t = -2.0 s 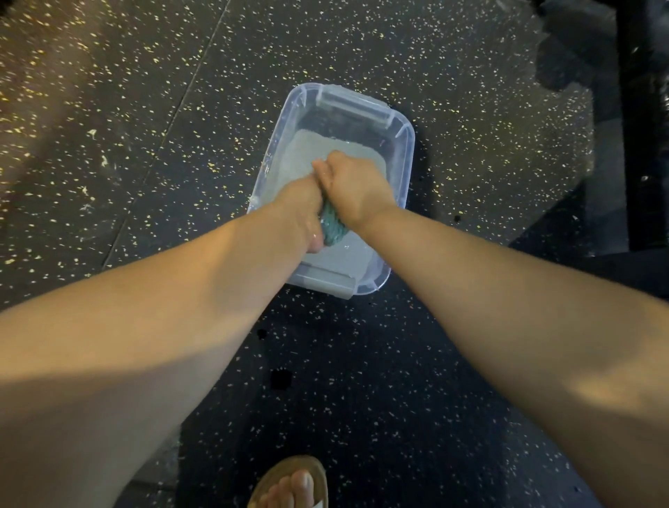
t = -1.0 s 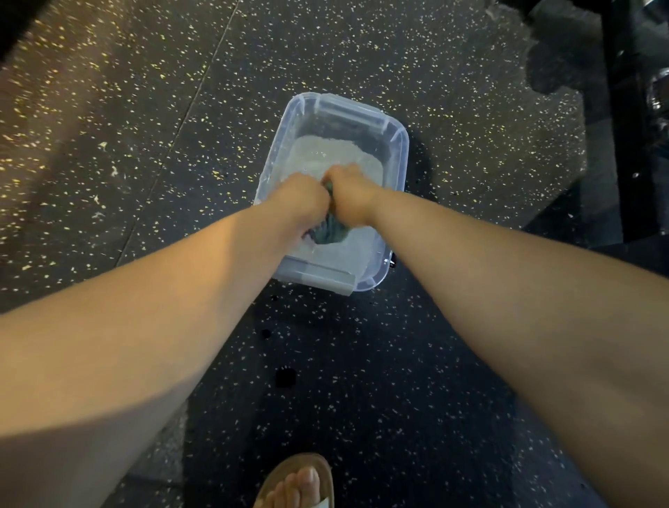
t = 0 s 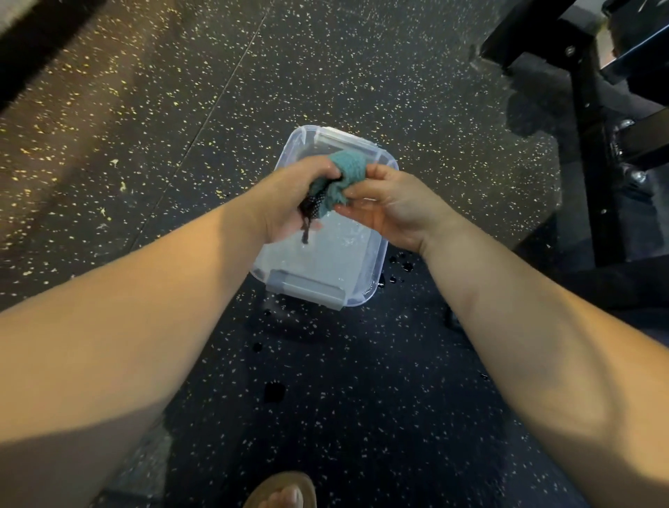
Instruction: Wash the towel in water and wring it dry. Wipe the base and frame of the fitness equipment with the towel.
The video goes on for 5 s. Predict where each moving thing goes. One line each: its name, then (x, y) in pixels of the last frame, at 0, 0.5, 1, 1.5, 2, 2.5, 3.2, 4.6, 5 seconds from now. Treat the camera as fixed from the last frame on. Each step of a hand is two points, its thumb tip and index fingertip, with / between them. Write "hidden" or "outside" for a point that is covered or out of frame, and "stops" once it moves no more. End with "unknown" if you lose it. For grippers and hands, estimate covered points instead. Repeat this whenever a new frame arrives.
teal towel with mesh backing: (337, 182) (325, 231) (331, 217) (338, 203) (444, 213) outside outside outside outside
left hand: (348, 178)/(357, 177) (339, 234)/(335, 230) (320, 225)/(321, 226) (319, 233)/(319, 200) (436, 175)/(441, 190) outside outside outside (653, 363)/(640, 335)
right hand: (342, 194)/(336, 176) (339, 226)/(307, 182) (337, 230)/(334, 225) (326, 234)/(325, 217) (449, 215)/(446, 195) outside outside outside outside

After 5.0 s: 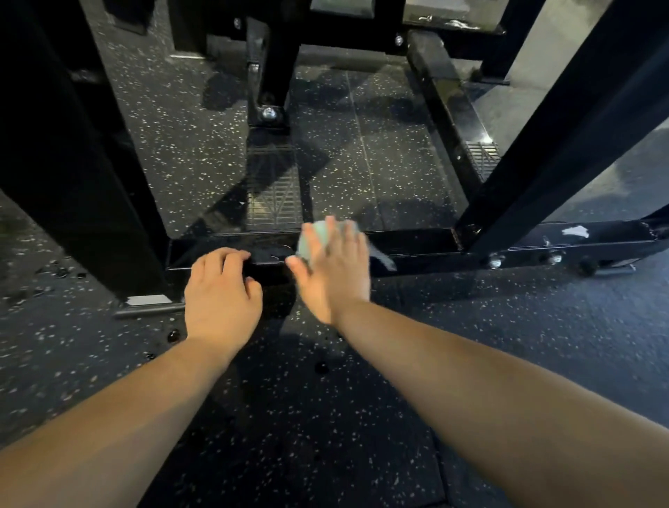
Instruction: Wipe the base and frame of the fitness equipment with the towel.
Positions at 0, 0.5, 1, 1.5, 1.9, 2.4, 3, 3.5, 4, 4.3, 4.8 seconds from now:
teal towel with mesh backing: (326, 240) (346, 233) (319, 229) (311, 243) (336, 252) (382, 263) (369, 269) (329, 260) (405, 242) (308, 251) (266, 264)
left hand: (245, 280)/(240, 257) (175, 293)/(186, 279) (143, 284)/(117, 272) (176, 278)/(185, 265) (281, 249)/(292, 237) (303, 267)/(308, 245) (303, 274)/(310, 244) (256, 269)/(259, 249) (237, 291)/(247, 277) (181, 302)/(193, 286) (169, 295)/(179, 278)
right hand: (294, 252)/(312, 216) (317, 242)/(340, 210) (290, 239)/(316, 208) (292, 263)/(302, 234) (298, 258)/(336, 231) (370, 245)/(394, 273) (359, 226)/(363, 269) (294, 246)/(345, 251) (369, 234)/(397, 216) (292, 269)/(283, 241) (289, 297)/(245, 294)

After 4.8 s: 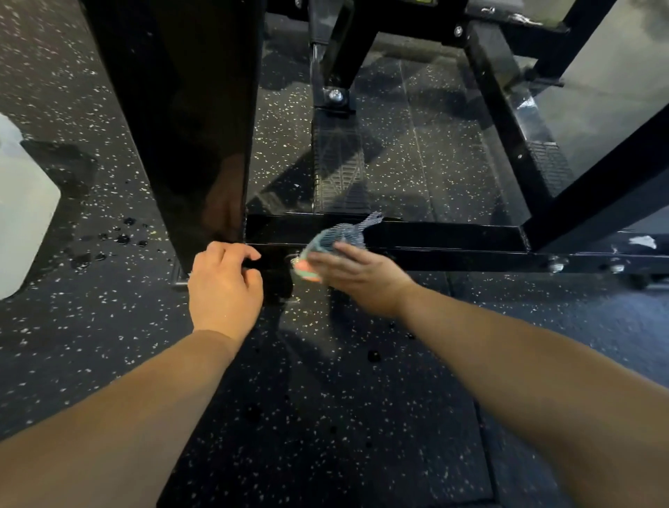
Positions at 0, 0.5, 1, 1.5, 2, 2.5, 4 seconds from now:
teal towel with mesh backing: (330, 247) (270, 229) (267, 240) (287, 210) (281, 217) (269, 140) hidden
left hand: (243, 269)/(252, 254) (211, 258)/(222, 243) (204, 256)/(211, 241) (165, 241)/(164, 226) (152, 210)/(160, 187) (168, 129)/(135, 88) unknown
right hand: (350, 282)/(309, 275) (269, 260)/(252, 215) (281, 281)/(240, 262) (245, 231)/(257, 229) (259, 227)/(262, 215) (268, 139)/(221, 135) unknown

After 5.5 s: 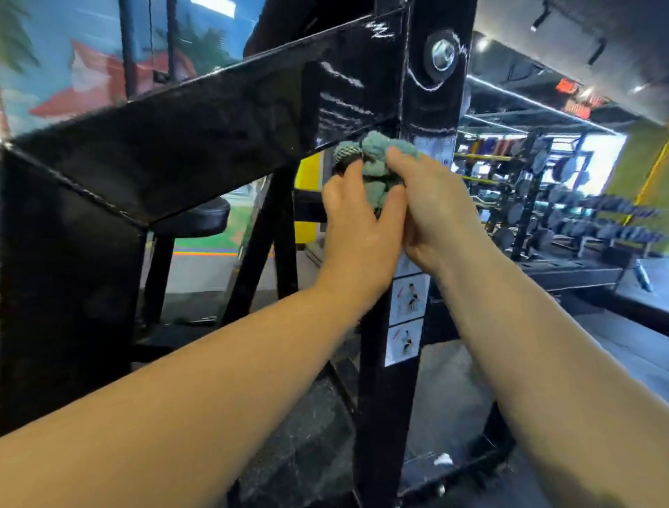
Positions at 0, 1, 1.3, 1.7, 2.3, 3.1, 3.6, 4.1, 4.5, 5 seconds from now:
teal towel with mesh backing: (374, 162) (367, 227) (358, 290) (362, 377) (369, 446) outside outside (394, 483) (391, 446) (399, 435)
left hand: (397, 176)/(368, 155) (370, 230)/(369, 226) (373, 285)/(360, 268) (383, 377)/(367, 353) (370, 416)/(383, 426) (357, 472)/(370, 474) (365, 470)/(385, 470) (364, 459)/(375, 462) (365, 444)/(381, 437) (362, 415)/(373, 406)
right hand: (381, 155)/(364, 154) (417, 253)/(423, 221) (403, 324)/(411, 289) (408, 399)/(411, 361) (409, 452)/(401, 438) (389, 483)/(380, 481) (387, 488)/(381, 496) (392, 474)/(391, 470) (394, 436)/(412, 439) (397, 424)/(418, 426)

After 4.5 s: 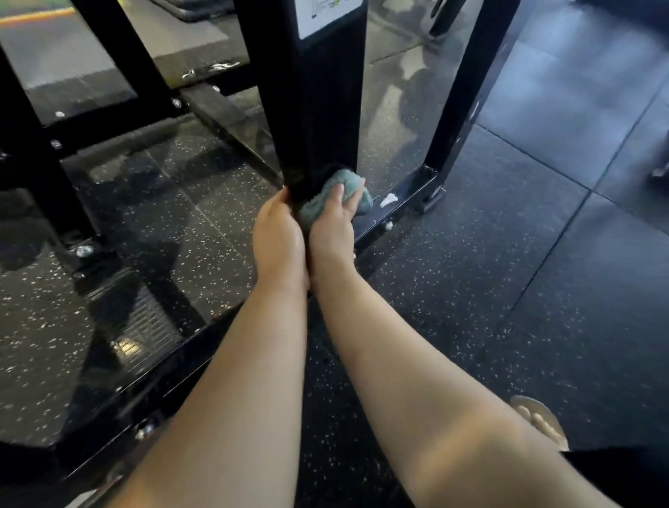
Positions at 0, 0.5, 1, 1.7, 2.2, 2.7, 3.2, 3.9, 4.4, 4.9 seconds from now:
teal towel with mesh backing: (334, 198) (342, 181) (358, 74) hidden hidden hidden hidden outside outside outside
left hand: (300, 205)/(320, 189) (285, 167)/(298, 150) (201, 0)/(262, 2) outside unknown
right hand: (336, 184)/(358, 183) (338, 167)/(364, 164) (310, 84)/(350, 8) unknown

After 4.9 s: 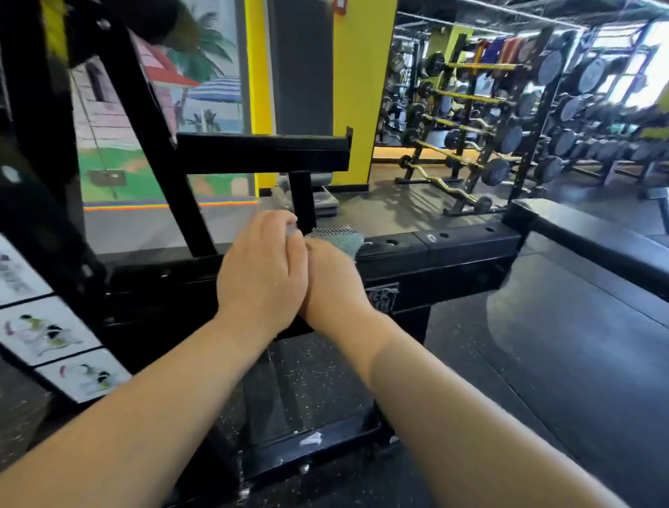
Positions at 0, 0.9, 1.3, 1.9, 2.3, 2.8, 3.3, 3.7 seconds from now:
teal towel with mesh backing: (337, 244) (476, 232) (483, 234) (481, 213) (226, 251) (197, 257) (154, 263) (224, 244)
left hand: (297, 229)/(293, 217) (383, 244)/(367, 240) (379, 256)/(358, 261) (365, 244)/(366, 230) (194, 257)/(195, 235) (112, 347)/(135, 314) (110, 354)/(138, 333) (153, 343)/(178, 309)
right hand: (289, 261)/(285, 248) (475, 218)/(481, 234) (479, 216)/(481, 230) (479, 214)/(489, 227) (221, 253)/(237, 257) (147, 245)/(177, 246) (133, 257)/(172, 268) (217, 244)/(246, 257)

